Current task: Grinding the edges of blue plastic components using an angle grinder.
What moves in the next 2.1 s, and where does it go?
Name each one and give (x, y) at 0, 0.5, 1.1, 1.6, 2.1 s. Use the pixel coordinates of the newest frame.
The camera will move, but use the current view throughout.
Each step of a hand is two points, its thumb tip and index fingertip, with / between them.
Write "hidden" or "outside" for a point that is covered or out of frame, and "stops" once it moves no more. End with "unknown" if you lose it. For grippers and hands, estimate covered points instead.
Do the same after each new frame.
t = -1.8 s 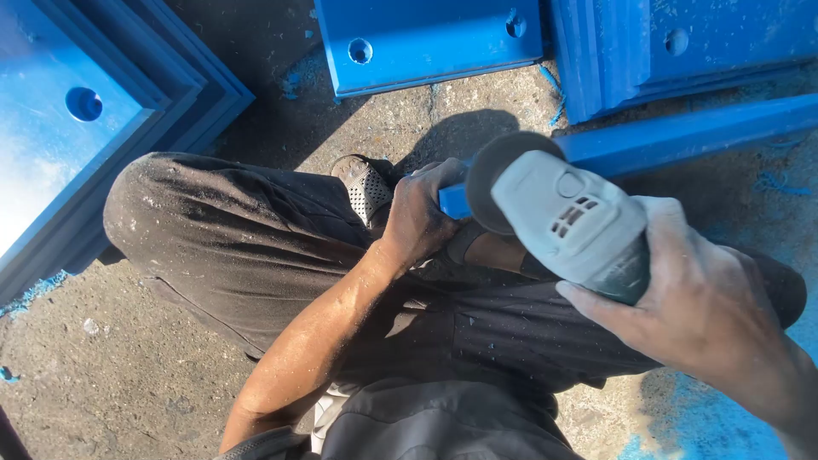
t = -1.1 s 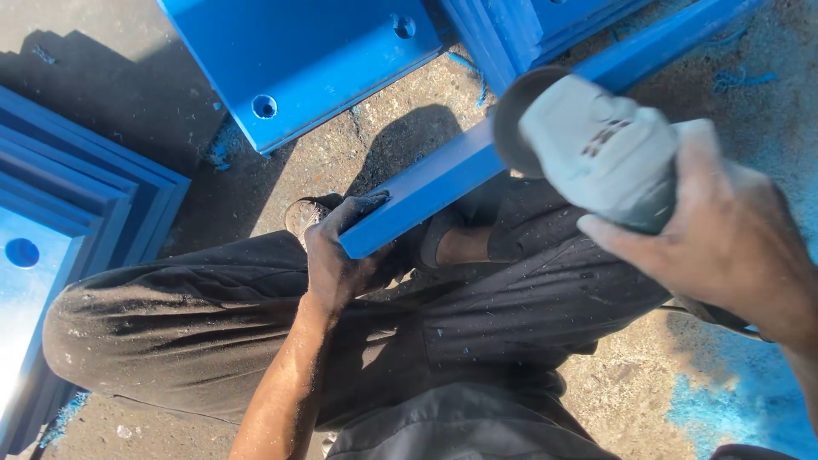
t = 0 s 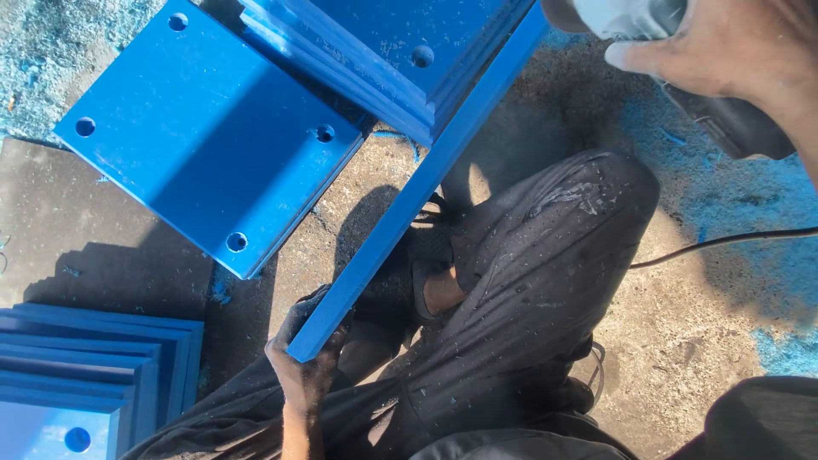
corded angle grinder: (671, 45) (688, 38) (675, 50) (675, 33) hidden
blue plastic plate with corner holes: (428, 179) (431, 176) (419, 176) (427, 170) (421, 163)
left hand: (345, 324)/(330, 297) (341, 323)/(328, 310) (335, 324)/(319, 306) (341, 323)/(322, 301) (340, 320)/(311, 291)
right hand: (617, 68)/(667, 2) (636, 45)/(683, 1) (623, 56)/outside (623, 35)/outside unknown

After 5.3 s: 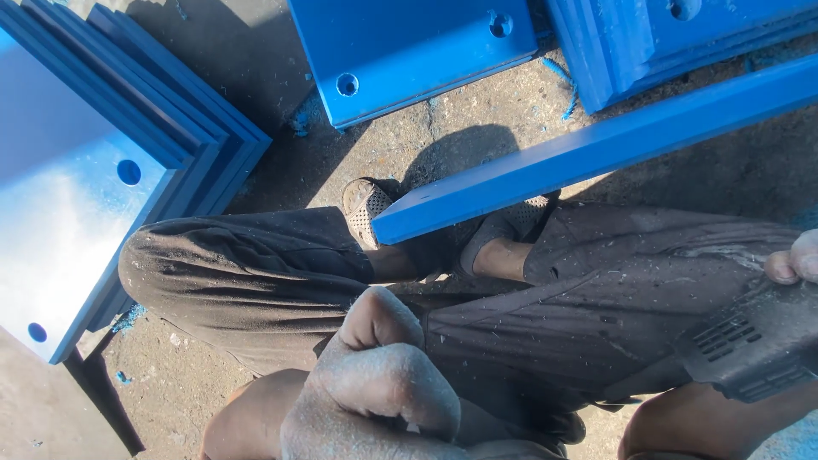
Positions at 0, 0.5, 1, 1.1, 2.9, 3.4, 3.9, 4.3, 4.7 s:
corded angle grinder: hidden outside outside outside (781, 295) (817, 236) outside (644, 175) (457, 195)
blue plastic plate with corner holes: (607, 147) (657, 133) (541, 141) (539, 137) (400, 137) (423, 151) (483, 121) (495, 134) (474, 141)
left hand: (450, 456)/(453, 453) (779, 111)/(773, 52) (768, 56)/(788, 22) (753, 49)/(782, 2) (97, 211)/(126, 198) (132, 226)/(195, 196) (346, 200)/(318, 156) (347, 204)/(333, 166) (348, 211)/(331, 162)

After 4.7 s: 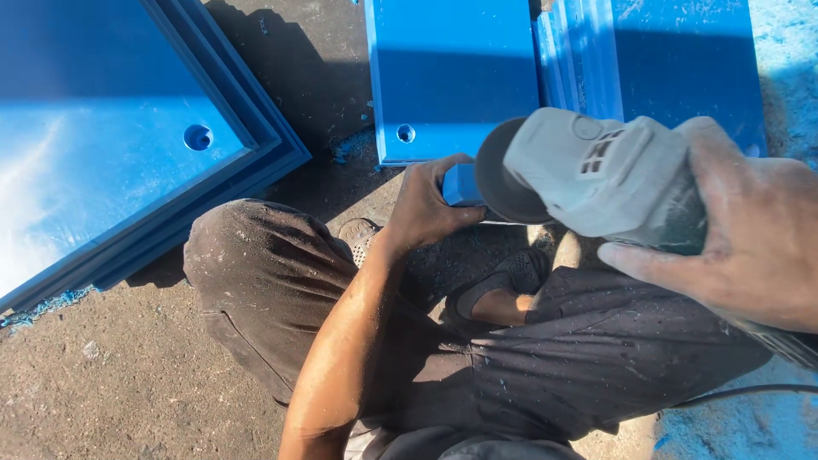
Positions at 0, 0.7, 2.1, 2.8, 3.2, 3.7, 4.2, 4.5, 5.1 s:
corded angle grinder: (652, 211) (662, 220) (671, 235) (770, 226) (710, 236) (694, 231) (813, 243) outside outside
blue plastic plate with corner holes: (639, 185) (648, 195) (662, 199) (654, 199) (659, 189) (657, 197) (641, 197) (621, 196) (609, 194)
left hand: (487, 214)/(486, 172) (496, 219)/(493, 178) (499, 222)/(497, 186) (497, 223)/(496, 189) (496, 211)/(495, 188) (495, 219)/(501, 189) (497, 220)/(499, 189) (491, 214)/(484, 191) (489, 210)/(485, 184)
right hand: (608, 263)/(664, 178) (637, 281)/(690, 195) (670, 284)/(733, 207) (710, 272)/(779, 193) (677, 279)/(763, 213) (660, 282)/(746, 219) (754, 275)/outside (774, 283)/outside (781, 266)/outside

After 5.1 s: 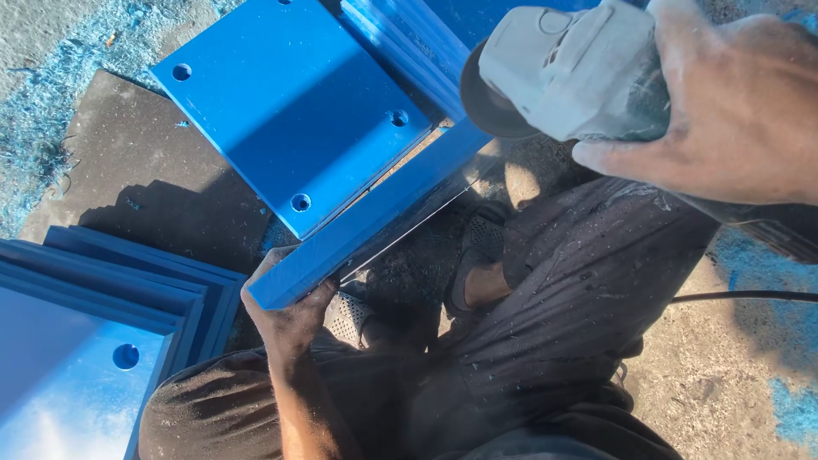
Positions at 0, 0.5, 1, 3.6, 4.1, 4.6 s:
corded angle grinder: (626, 102) (713, 83) (730, 85) (408, 24) outside outside
blue plastic plate with corner holes: (428, 179) (421, 192) (419, 195) (418, 149) (419, 161) (409, 166)
left hand: (331, 278)/(313, 258) (330, 279)/(315, 261) (327, 282)/(309, 265) (334, 247)/(299, 224) (332, 252)/(303, 251) (325, 248)/(293, 245)
right hand: (606, 144)/(662, 21) (661, 119)/(693, 30) (681, 108)/(714, 33) outside unknown

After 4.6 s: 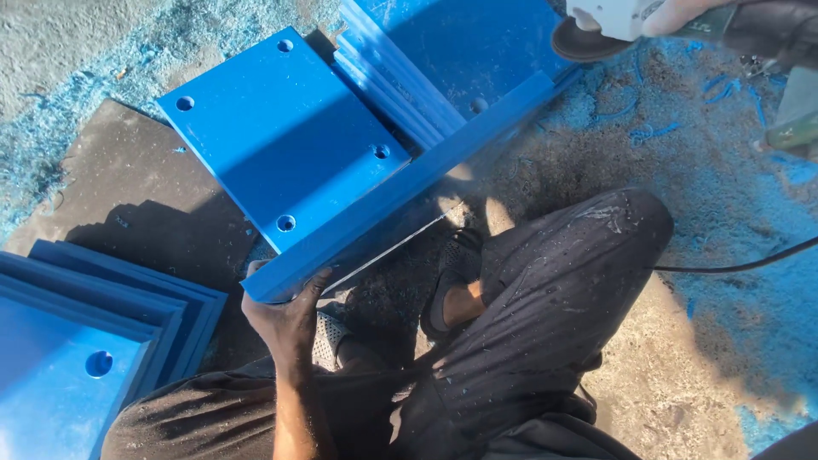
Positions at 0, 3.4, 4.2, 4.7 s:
corded angle grinder: (697, 19) (593, 170) (611, 163) (613, 169)
blue plastic plate with corner holes: (409, 198) (390, 226) hidden hidden
left hand: (329, 272)/(299, 269) (348, 253)/(301, 219) unknown
right hand: (650, 50)/(685, 42) (626, 137)/(573, 146) (639, 134)/(581, 148) (640, 137)/(580, 149)

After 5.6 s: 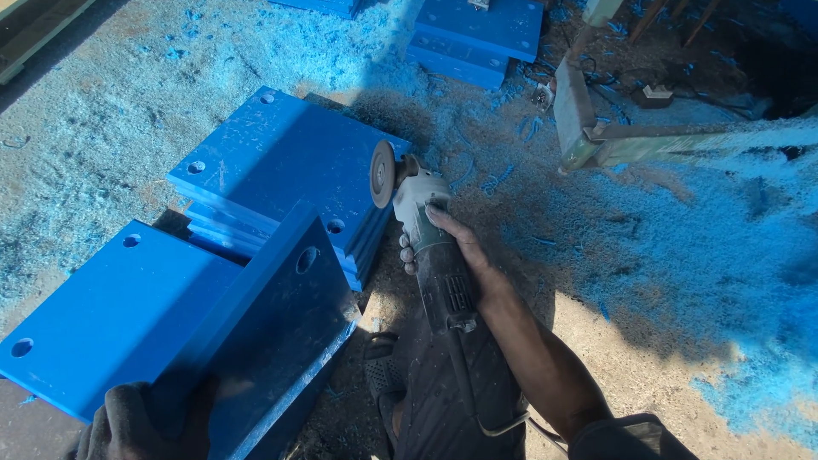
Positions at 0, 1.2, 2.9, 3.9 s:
corded angle grinder: (429, 236) (430, 242) (464, 229) (471, 212)
blue plastic plate with corner holes: (262, 345) (185, 401) (276, 354) (294, 337)
left hand: (226, 389)/(148, 376) (290, 264)/(238, 229) outside (213, 415)/(185, 407)
right hand: (431, 208)/(407, 224) (441, 215)/(411, 224) (479, 200)/(442, 208) (448, 236)/(467, 172)

